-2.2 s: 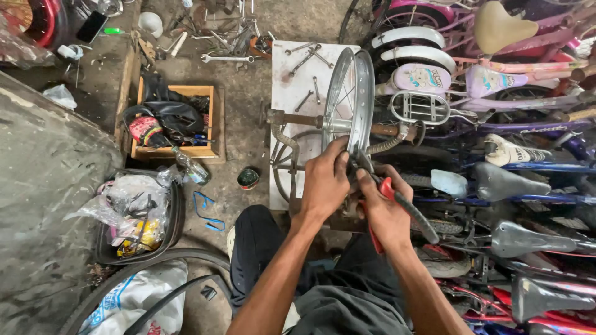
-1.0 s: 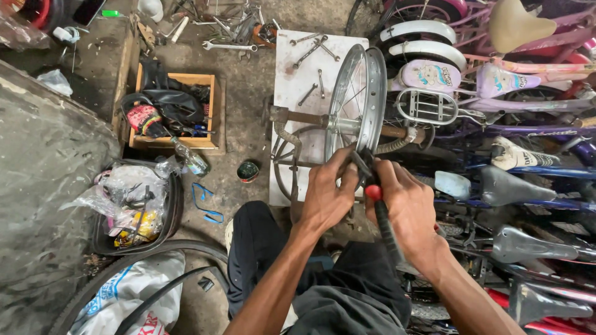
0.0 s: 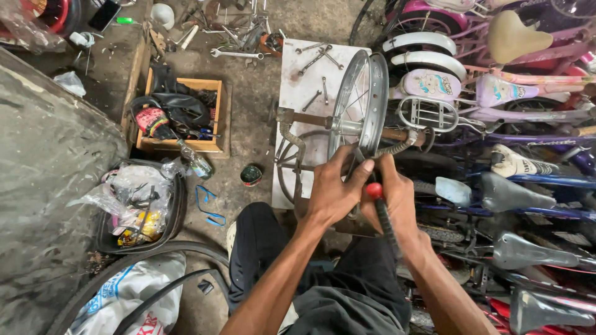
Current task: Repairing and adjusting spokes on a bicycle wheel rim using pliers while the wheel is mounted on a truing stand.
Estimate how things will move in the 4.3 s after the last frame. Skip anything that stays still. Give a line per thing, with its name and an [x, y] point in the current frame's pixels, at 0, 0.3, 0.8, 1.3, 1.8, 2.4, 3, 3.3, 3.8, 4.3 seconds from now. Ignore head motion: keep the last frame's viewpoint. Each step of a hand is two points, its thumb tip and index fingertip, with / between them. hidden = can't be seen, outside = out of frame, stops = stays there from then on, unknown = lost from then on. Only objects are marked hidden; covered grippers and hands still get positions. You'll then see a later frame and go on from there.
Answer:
red and black handled pliers: [373, 190] [372, 191] [381, 199] [366, 187] [375, 189] [398, 198] [381, 227] [385, 228] [389, 228] [391, 224]
silver spoked bicycle wheel: [360, 114] [359, 113] [361, 115] [358, 117] [358, 118] [361, 122] stops
left hand: [371, 165]/[363, 155] [370, 167]/[363, 152] [356, 168]/[357, 134] [356, 163]/[362, 162] [353, 178]/[361, 153] [353, 175]/[348, 131] [354, 170]/[362, 159] [355, 171]/[360, 164] [356, 173]/[358, 168] [355, 176]/[356, 174]
right hand: [371, 183]/[378, 171] [374, 192]/[386, 172] [380, 200]/[387, 184] [366, 185]/[378, 174] [377, 187]/[381, 168] [379, 182]/[393, 173] [373, 209]/[384, 188] [377, 206]/[391, 187] [378, 202]/[395, 188] [379, 199]/[400, 186]

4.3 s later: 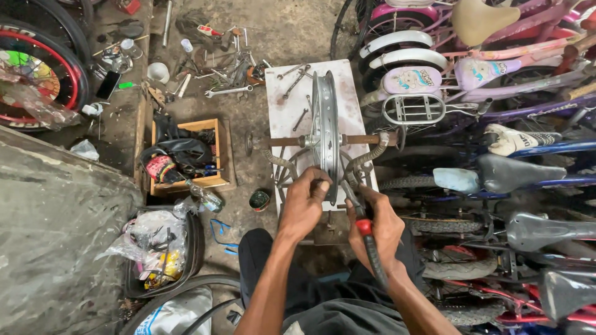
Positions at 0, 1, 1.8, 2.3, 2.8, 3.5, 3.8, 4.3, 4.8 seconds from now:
red and black handled pliers: [364, 225] [362, 211] [347, 210] [353, 209] [355, 211] stops
silver spoked bicycle wheel: [325, 136] [323, 125] [311, 126] [318, 131] [319, 134] stops
left hand: [327, 184]/[329, 182] [329, 170]/[328, 166] [316, 174]/[319, 168] [314, 185]/[315, 176] [310, 186]/[313, 177] [313, 185]/[314, 178] [313, 184]/[313, 177] [297, 180]/[298, 177] [111, 187]/[102, 185]
right hand: [350, 202]/[366, 187] [347, 186]/[363, 174] [337, 187]/[351, 175] [342, 190]/[355, 175] [343, 192]/[355, 178] stops

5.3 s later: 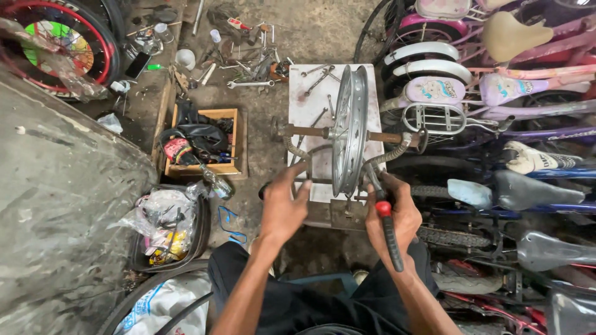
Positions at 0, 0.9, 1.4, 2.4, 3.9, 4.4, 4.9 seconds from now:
red and black handled pliers: [384, 207] [380, 208] [378, 207] [364, 201] [357, 186] [361, 194] [355, 181]
left hand: [308, 183]/[303, 163] [349, 167]/[340, 146] [349, 172]/[341, 150] [339, 155]/[344, 142] [339, 150]/[344, 140] stops
right hand: [371, 187]/[386, 176] [368, 187]/[385, 177] [364, 186]/[380, 177] [359, 192]/[363, 175] [356, 187]/[363, 168] [364, 198]/[370, 178] [352, 180]/[362, 168]

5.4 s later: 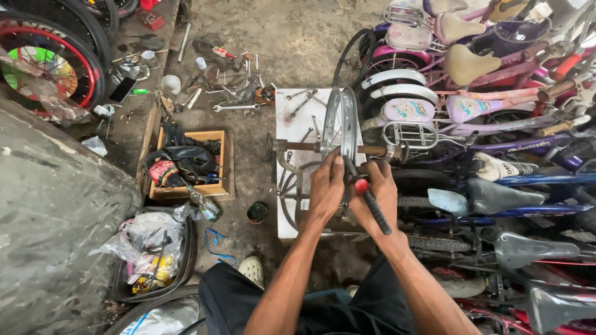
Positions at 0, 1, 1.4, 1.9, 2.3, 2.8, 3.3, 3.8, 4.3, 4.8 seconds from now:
red and black handled pliers: [361, 186] [355, 171] [359, 178] [358, 169] [379, 208] [377, 208] [377, 208] [380, 211] stops
left hand: [339, 159]/[339, 149] [340, 162]/[343, 140] [337, 164]/[340, 146] [335, 167]/[339, 147] [341, 169]/[347, 139] [347, 165]/[348, 147] [347, 167]/[348, 148] [318, 199]/[336, 195] [337, 196]/[336, 187] [343, 182]/[338, 174]
right hand: [356, 182]/[362, 172] [356, 168]/[363, 158] [352, 174]/[361, 165] [350, 163]/[363, 159] [372, 192]/[385, 180] [367, 192]/[379, 184] stops

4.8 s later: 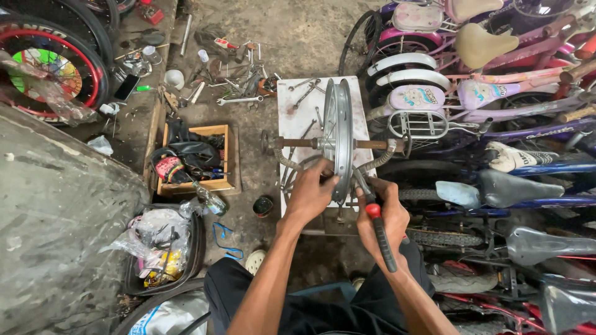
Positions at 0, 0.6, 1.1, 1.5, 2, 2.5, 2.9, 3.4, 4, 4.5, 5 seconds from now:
red and black handled pliers: [373, 210] [379, 206] [371, 191] [424, 183] [451, 207] [446, 213] [483, 231] [426, 214] [362, 179] [356, 176] [360, 179]
left hand: [337, 179]/[333, 170] [326, 178]/[327, 157] [322, 177]/[322, 155] [331, 190]/[330, 160] [335, 188]/[330, 169] [332, 188]/[331, 176] [332, 189]/[332, 180] [334, 181]/[330, 159] [331, 197]/[329, 155] [343, 189]/[329, 152] [345, 186]/[332, 158]
right hand: [360, 190]/[374, 181] [369, 186]/[381, 171] [375, 200]/[366, 175] [439, 173]/[403, 157] [452, 200]/[416, 181] [448, 211]/[434, 219] [471, 229]/[470, 234] [424, 210]/[406, 210] [363, 185]/[350, 181] [364, 185]/[344, 177] [371, 180]/[347, 177]

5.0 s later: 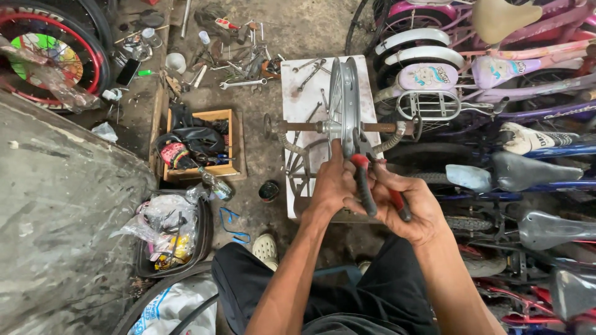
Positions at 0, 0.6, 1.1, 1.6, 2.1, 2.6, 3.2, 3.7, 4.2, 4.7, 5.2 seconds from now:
red and black handled pliers: [370, 165] [364, 168] [363, 174] [355, 186] [347, 174] [376, 182] [401, 178] [400, 176] [402, 174] stops
left hand: [354, 172]/[341, 142] [331, 139]/[355, 168] [334, 143]/[358, 171] [346, 151]/[354, 154] [359, 164]/[353, 160] [361, 160]/[337, 142] [343, 180]/[335, 164] [326, 186]/[329, 161] [326, 166]/[334, 156] [337, 185]/[336, 176] [339, 184]/[335, 171]
right hand: [382, 165]/[356, 162] [369, 168]/[353, 169] [371, 174]/[351, 168] [363, 192]/[338, 185] [347, 173]/[333, 171] [372, 189]/[352, 182] [389, 181]/[380, 174] [391, 180]/[382, 170] [393, 177]/[384, 175] stops

